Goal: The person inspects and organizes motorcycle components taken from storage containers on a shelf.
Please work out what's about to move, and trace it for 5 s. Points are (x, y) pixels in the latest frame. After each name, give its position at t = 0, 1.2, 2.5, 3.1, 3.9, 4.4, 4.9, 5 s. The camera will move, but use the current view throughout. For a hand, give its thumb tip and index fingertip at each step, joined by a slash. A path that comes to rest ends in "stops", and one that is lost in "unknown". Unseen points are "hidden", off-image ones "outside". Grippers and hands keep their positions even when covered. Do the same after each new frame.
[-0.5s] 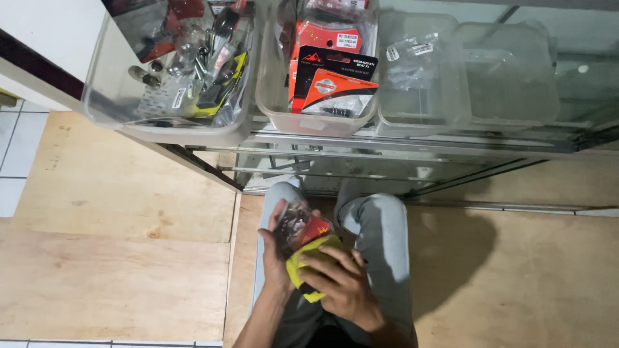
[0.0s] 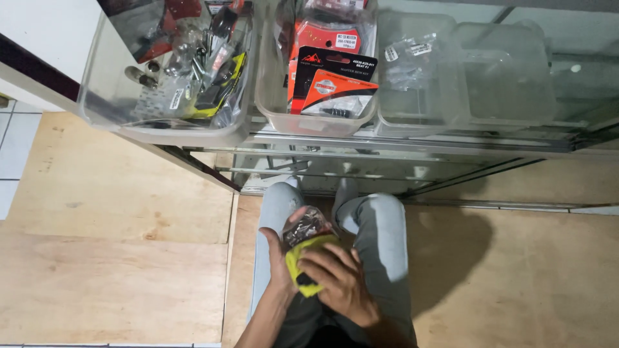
red and clear blister pack of rollers: (306, 232) (309, 255) (315, 247) (311, 240) (313, 235) (315, 240) stops
yellow cleaning cloth: (308, 263) (320, 241) (338, 242) (336, 241) (325, 276) (325, 276) (331, 300) (328, 295)
left hand: (260, 230)/(304, 210) (282, 231)/(315, 220) (295, 234)/(315, 216) (276, 228)/(311, 207) (271, 215)/(320, 211) (278, 217)/(324, 221) (288, 219)/(308, 207) (288, 218)/(305, 203)
right hand: (305, 275)/(302, 261) (334, 248)/(322, 230) (351, 245)/(347, 220) (350, 251)/(340, 229) (342, 274)/(324, 263) (342, 282)/(322, 257) (345, 301)/(324, 271) (342, 299)/(320, 257)

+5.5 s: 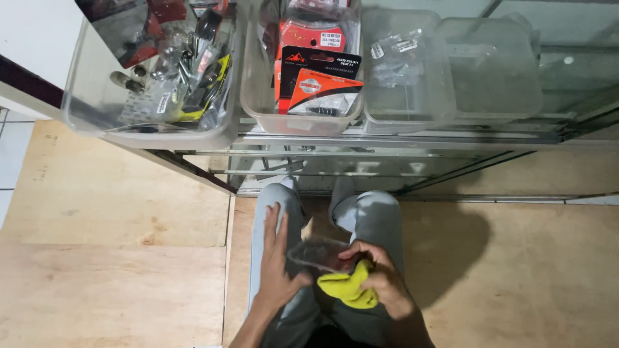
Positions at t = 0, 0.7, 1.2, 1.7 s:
red and clear blister pack of rollers: (321, 255) (316, 240) (315, 237) (311, 249)
yellow cleaning cloth: (350, 286) (332, 265) (327, 257) (350, 221)
left hand: (312, 265)/(284, 210) (296, 239)/(306, 222) (303, 247)/(310, 231) (297, 243)/(302, 227)
right hand: (364, 285)/(345, 258) (334, 288)/(329, 279) (334, 274)/(324, 263) (356, 221)/(356, 211)

